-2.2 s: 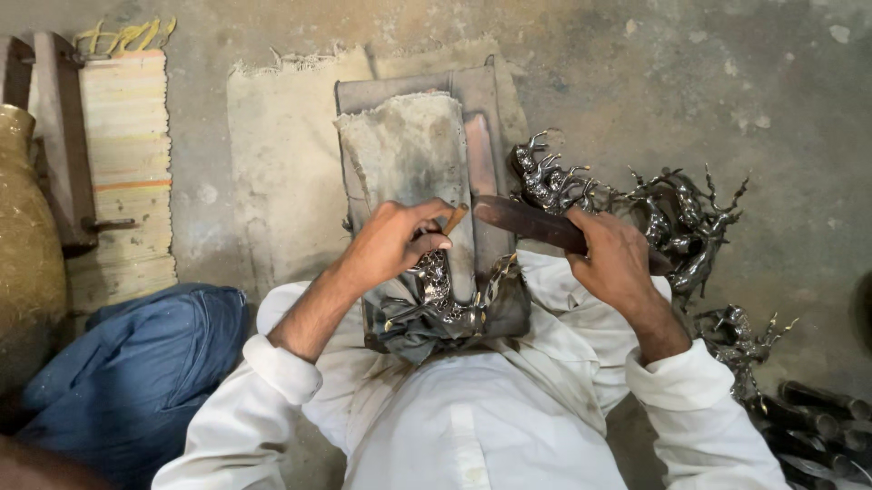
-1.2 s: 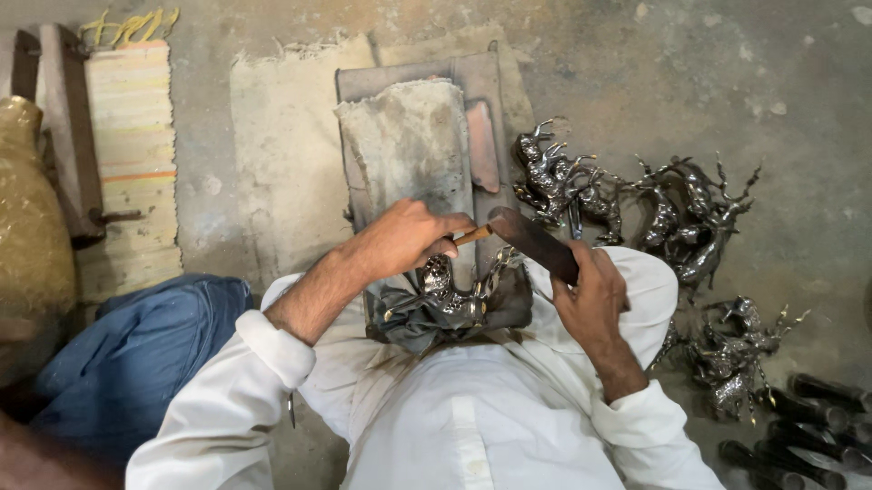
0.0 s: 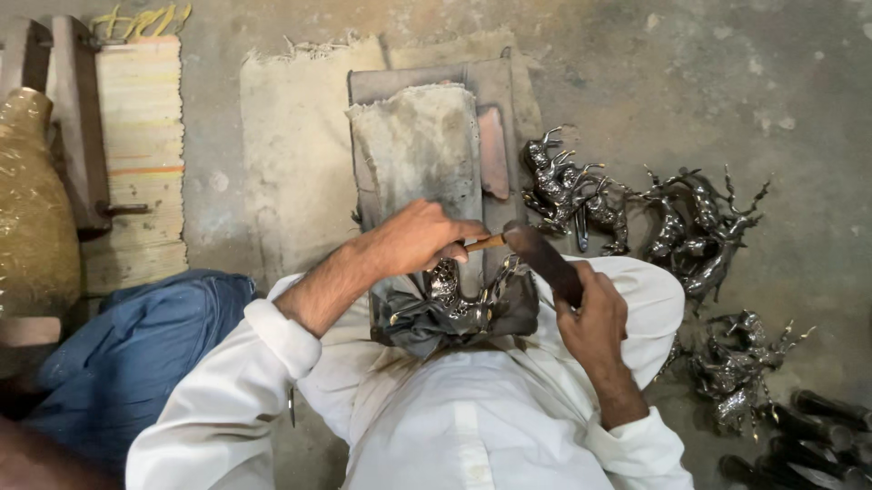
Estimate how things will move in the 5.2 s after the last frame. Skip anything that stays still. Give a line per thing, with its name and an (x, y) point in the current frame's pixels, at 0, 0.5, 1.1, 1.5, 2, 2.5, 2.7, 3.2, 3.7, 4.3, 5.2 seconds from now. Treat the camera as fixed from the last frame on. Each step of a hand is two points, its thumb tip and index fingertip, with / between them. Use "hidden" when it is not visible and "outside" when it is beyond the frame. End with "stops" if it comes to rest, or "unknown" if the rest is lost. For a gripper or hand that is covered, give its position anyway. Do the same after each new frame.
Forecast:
dark wooden mallet stick: (559, 272) (561, 274) (565, 250) (571, 233) (573, 224) (594, 208) (586, 217) (589, 209) (559, 225) (550, 186) (547, 174)
small chisel with orange-brown handle: (477, 246) (474, 245) (458, 231) (459, 237) (460, 236) (462, 237) (462, 235) (458, 236) (444, 218) (446, 212) (448, 210)
left hand: (465, 259)/(485, 234) (462, 260)/(480, 237) (455, 251)/(454, 222) (458, 252)/(456, 228) (460, 253)/(460, 227) (459, 253)/(462, 228) (459, 253)/(462, 228) (455, 255)/(455, 231) (450, 234)/(439, 203) stops
right hand: (557, 294)/(567, 269) (566, 302)/(574, 266) (549, 260)/(570, 249) (575, 245)/(571, 215) (566, 236)/(576, 214) (567, 226)/(585, 203) (573, 230)/(586, 205) (572, 224)/(588, 196) (546, 253)/(556, 229) (548, 201)/(542, 173) (539, 194)/(554, 174)

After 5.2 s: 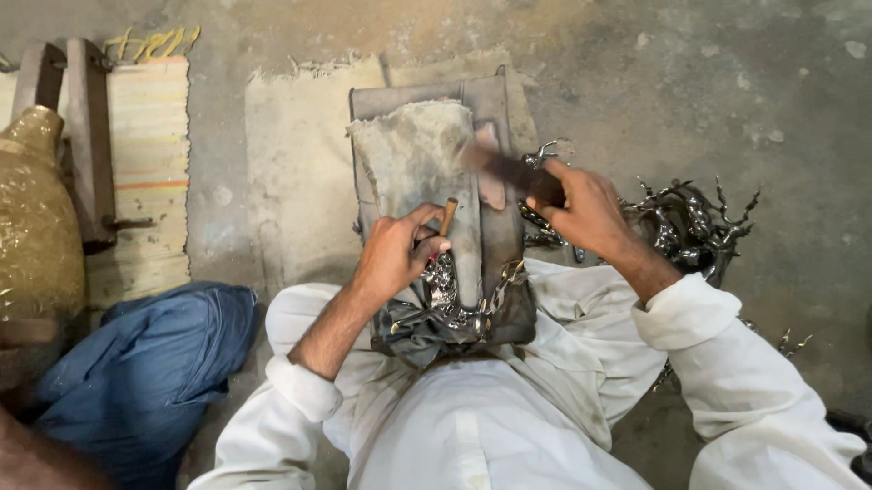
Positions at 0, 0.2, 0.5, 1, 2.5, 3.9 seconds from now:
dark wooden mallet stick: (542, 186) (541, 191) (552, 172) (555, 176) (544, 198) (566, 215)
small chisel with orange-brown handle: (446, 222) (447, 222) (449, 224) (447, 227) (443, 228) (425, 219)
left hand: (445, 245)/(442, 213) (447, 243)/(443, 214) (448, 243)/(446, 214) (448, 249)/(443, 219) (444, 249)/(439, 219) (433, 236)/(424, 210)
right hand: (535, 206)/(549, 186) (537, 206)/(545, 184) (540, 199)/(548, 172) (548, 203)/(556, 172) (547, 216)/(548, 193) (567, 232)/(543, 197)

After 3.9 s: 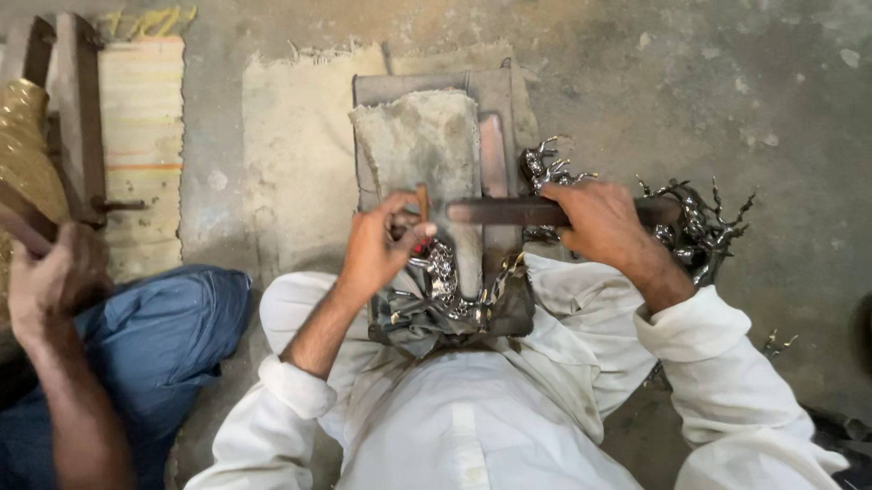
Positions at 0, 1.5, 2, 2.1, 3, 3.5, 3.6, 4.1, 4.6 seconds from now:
dark wooden mallet stick: (564, 211) (569, 194) (561, 205) (571, 187) (567, 191) (556, 201) (553, 182) (557, 195) (555, 194)
small chisel with orange-brown handle: (424, 211) (458, 208) (459, 211) (459, 210) (447, 202) (453, 214) stops
left hand: (432, 228)/(423, 202) (456, 229)/(455, 200) (455, 231)/(458, 203) (455, 232)/(458, 203) (449, 227)/(442, 205) (455, 236)/(448, 208) stops
right hand: (565, 228)/(543, 193) (555, 211)/(567, 190) (561, 223)/(565, 197) (561, 218)/(571, 198) (564, 207)/(542, 172) (538, 219)/(549, 195) (540, 206)/(554, 180) (552, 210)/(554, 189) (547, 208)/(554, 189)

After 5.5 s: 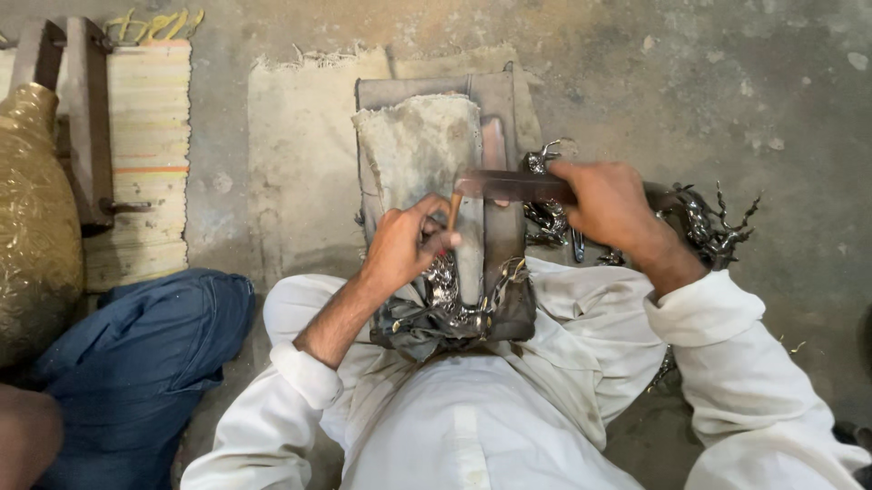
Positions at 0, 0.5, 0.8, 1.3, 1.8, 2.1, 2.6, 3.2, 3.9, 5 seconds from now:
dark wooden mallet stick: (567, 191) (556, 213) (586, 176) (567, 215) (576, 202) (584, 193) (585, 182) (562, 216) (564, 216) (573, 215)
small chisel with orange-brown handle: (452, 218) (463, 229) (465, 232) (466, 231) (466, 230) (468, 231) (458, 222) (453, 221) (462, 234) (464, 236)
left hand: (458, 236)/(447, 215) (464, 247)/(459, 219) (466, 249)/(463, 222) (467, 248)/(463, 223) (467, 248)/(466, 221) (466, 247)/(464, 222) (459, 243)/(454, 214) (457, 242)/(449, 214) (464, 252)/(455, 227) (467, 252)/(462, 227)
right hand: (568, 204)/(551, 170) (545, 234)/(558, 214) (554, 202)/(569, 189) (569, 231)/(568, 206) (560, 218)/(577, 208) (564, 214)/(581, 204) (570, 202)/(587, 185) (552, 239)/(561, 215) (568, 232)/(564, 203) (577, 228)/(569, 205)

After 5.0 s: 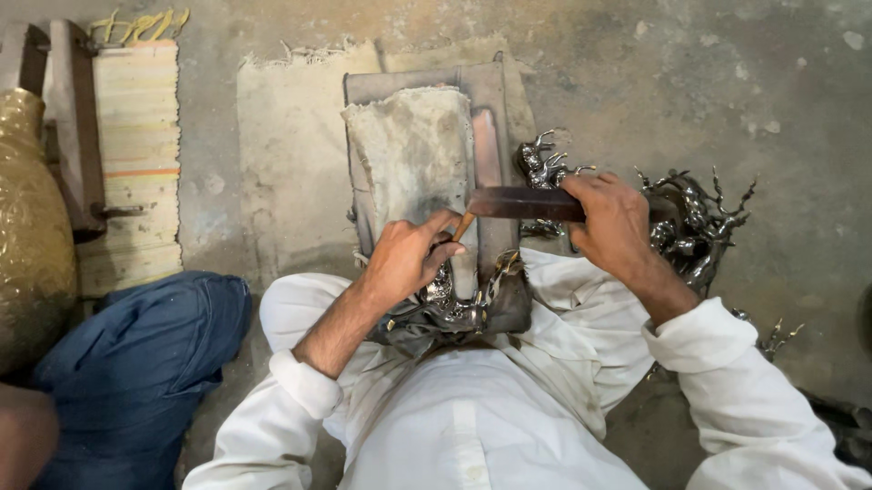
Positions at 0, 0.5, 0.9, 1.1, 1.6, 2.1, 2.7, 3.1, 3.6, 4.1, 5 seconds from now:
dark wooden mallet stick: (570, 206) (578, 199) (563, 219) (557, 227) (551, 219) (560, 211) (561, 182) (560, 193) (568, 189) (576, 221) (549, 310)
small chisel with orange-brown handle: (461, 230) (457, 229) (437, 216) (453, 219) (461, 226) (458, 224) (459, 226) (460, 226) (461, 229) (461, 229) (368, 244)
left hand: (464, 246)/(458, 220) (460, 246)/(455, 218) (445, 230)/(437, 204) (457, 242)/(450, 211) (460, 248)/(457, 219) (460, 247)/(457, 216) (463, 247)/(457, 214) (461, 249)/(458, 215) (463, 248)/(459, 216) (463, 248)/(465, 215) (385, 265)/(373, 232)
right hand: (573, 218)/(565, 195) (584, 208)/(568, 182) (569, 240)/(568, 213) (540, 255)/(547, 241) (540, 238)/(553, 217) (562, 227)/(552, 193) (557, 211)/(564, 189) (558, 217)/(565, 194) (565, 206)/(572, 181) (581, 236)/(559, 201) (518, 296)/(516, 279)

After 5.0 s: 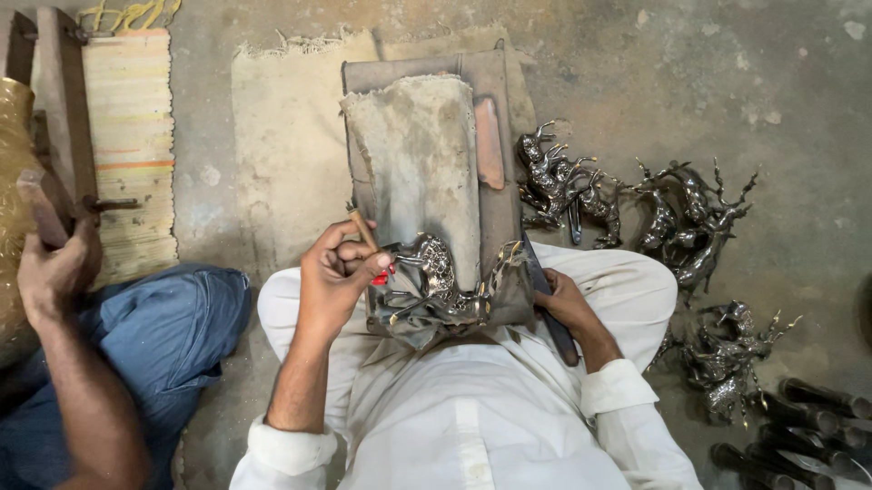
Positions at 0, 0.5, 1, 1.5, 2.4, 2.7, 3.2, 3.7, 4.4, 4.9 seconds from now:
dark wooden mallet stick: (548, 302) (549, 284) (566, 274) (549, 236) (553, 193) (545, 173) (557, 191) (560, 190) (539, 204) (540, 171)
small chisel with orange-brown handle: (367, 237) (410, 227) (414, 234) (434, 235) (435, 237) (439, 235) (440, 235) (438, 242) (416, 248) (414, 253)
left hand: (384, 258)/(372, 225) (419, 251)/(416, 221) (426, 254)/(418, 230) (443, 254)/(429, 224) (446, 253)/(432, 224) (447, 253)/(434, 223) (444, 256)/(432, 225) (448, 258)/(436, 232) (438, 263)/(417, 249) (441, 262)/(416, 257)
right hand: (517, 289)/(515, 272) (527, 277)/(525, 270) (554, 278)/(543, 265) (537, 266)/(534, 243) (552, 206)/(540, 179) (550, 200)/(555, 175) (559, 211)/(550, 181) (559, 205)/(544, 177) (536, 226)/(534, 201) (528, 183)/(507, 166)

